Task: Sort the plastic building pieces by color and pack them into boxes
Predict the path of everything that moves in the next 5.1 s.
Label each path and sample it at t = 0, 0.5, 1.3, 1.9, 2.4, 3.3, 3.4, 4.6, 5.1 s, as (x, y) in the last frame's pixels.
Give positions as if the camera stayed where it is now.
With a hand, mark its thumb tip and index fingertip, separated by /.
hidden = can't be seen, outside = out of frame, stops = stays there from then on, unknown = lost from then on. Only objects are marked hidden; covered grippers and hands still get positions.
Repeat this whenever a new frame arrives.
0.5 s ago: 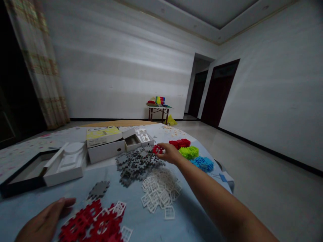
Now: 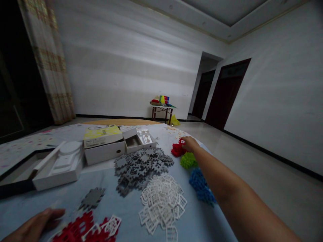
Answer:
red window tile: (68, 236) (68, 236) (68, 236) outside (79, 225) hidden hidden hidden hidden
right hand: (183, 146)/(180, 140) (169, 149)/(166, 143) (129, 182)/(123, 179) outside (92, 211)/(89, 219) (180, 145)/(179, 143) (180, 147)/(179, 144) (143, 203)/(139, 202) (143, 203)/(137, 202)

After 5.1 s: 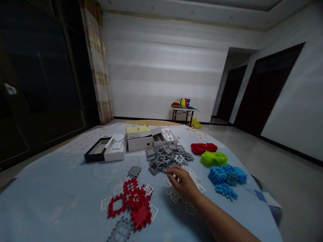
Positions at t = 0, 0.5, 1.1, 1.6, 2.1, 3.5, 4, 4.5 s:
red round-window tile: (136, 198) (140, 191) (145, 182) (195, 146) hidden hidden hidden hidden
red open frame tile: (117, 205) (117, 205) (117, 205) (117, 205) (117, 205) (148, 169) (199, 141) hidden
right hand: (171, 175)/(167, 174) (162, 181)/(158, 179) (144, 195)/(144, 175) (193, 149)/(195, 144) (190, 150)/(190, 143) (148, 182)/(147, 161) (198, 144)/(199, 138) (191, 150)/(190, 145)

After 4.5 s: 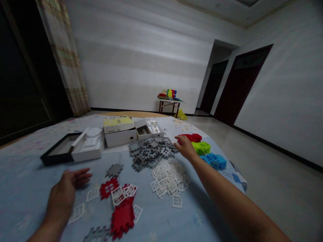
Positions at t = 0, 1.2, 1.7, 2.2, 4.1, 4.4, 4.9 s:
solid red tile: (123, 216) (133, 201) (182, 138) hidden hidden hidden hidden
solid red tile: (123, 225) (123, 225) (123, 225) (123, 225) (182, 138) hidden hidden
right hand: (176, 144)/(175, 139) (140, 213)/(132, 191) (182, 141)/(182, 136) (177, 143)/(177, 137) (181, 143)/(181, 137) (159, 159)/(157, 155) (118, 178)/(117, 168)

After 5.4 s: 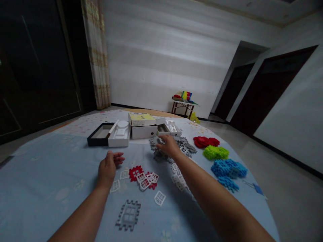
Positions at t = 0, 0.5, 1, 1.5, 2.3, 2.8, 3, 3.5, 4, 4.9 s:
gray window tile: (129, 215) (129, 215) (139, 190) (161, 155) hidden hidden hidden hidden hidden hidden
left hand: (110, 151)/(122, 155) (110, 152)/(122, 155) (110, 152)/(122, 155) (110, 151)/(122, 155) (112, 152)/(122, 155) (130, 171)/(127, 168) (129, 177)/(126, 173) (161, 161)/(153, 160) (156, 169)/(152, 165) (160, 174)/(157, 168)
right hand: (157, 146)/(158, 137) (146, 180)/(144, 170) (143, 204)/(136, 182) (163, 159)/(162, 150) (179, 160)/(177, 157) (197, 167)/(192, 163) (198, 166)/(194, 163) (202, 164)/(198, 161) (203, 164)/(199, 161) (201, 165)/(197, 163)

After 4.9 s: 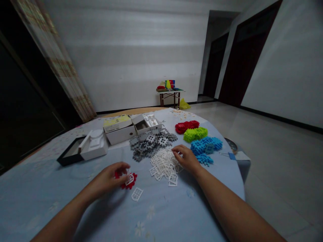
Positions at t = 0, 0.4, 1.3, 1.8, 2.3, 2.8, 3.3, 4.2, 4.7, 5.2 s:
red window tile: (129, 181) (129, 181) (129, 181) (129, 181) (129, 181) (129, 181) (129, 181) (137, 160) (181, 119) hidden
white lattice piece: (137, 194) (137, 194) (137, 194) (137, 194) (138, 194) (151, 169) hidden hidden hidden hidden
left hand: (131, 175)/(131, 169) (143, 162)/(143, 154) (130, 175)/(123, 179) (137, 167)/(135, 160) (140, 198)/(136, 195) (151, 174)/(147, 171) (96, 164)/(97, 164) unknown
right hand: (175, 153)/(171, 152) (176, 152)/(172, 151) (175, 153)/(171, 152) (175, 153)/(172, 152) (175, 155)/(171, 153) (175, 155)/(171, 153) (165, 162)/(162, 160) (143, 158)/(142, 158) (184, 120)/(182, 121) (168, 128)/(166, 128)

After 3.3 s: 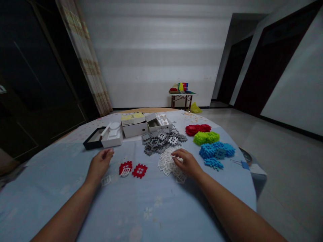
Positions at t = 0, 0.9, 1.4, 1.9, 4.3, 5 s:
red window tile: (140, 171) (148, 152) (192, 121) hidden hidden hidden
white lattice piece: (126, 171) (126, 171) (126, 171) (126, 171) (126, 171) (124, 183)
right hand: (175, 159)/(171, 156) (155, 151)/(154, 152) (195, 122)/(194, 122) (180, 128)/(178, 128) (182, 126)/(181, 125) (131, 186)/(122, 181)

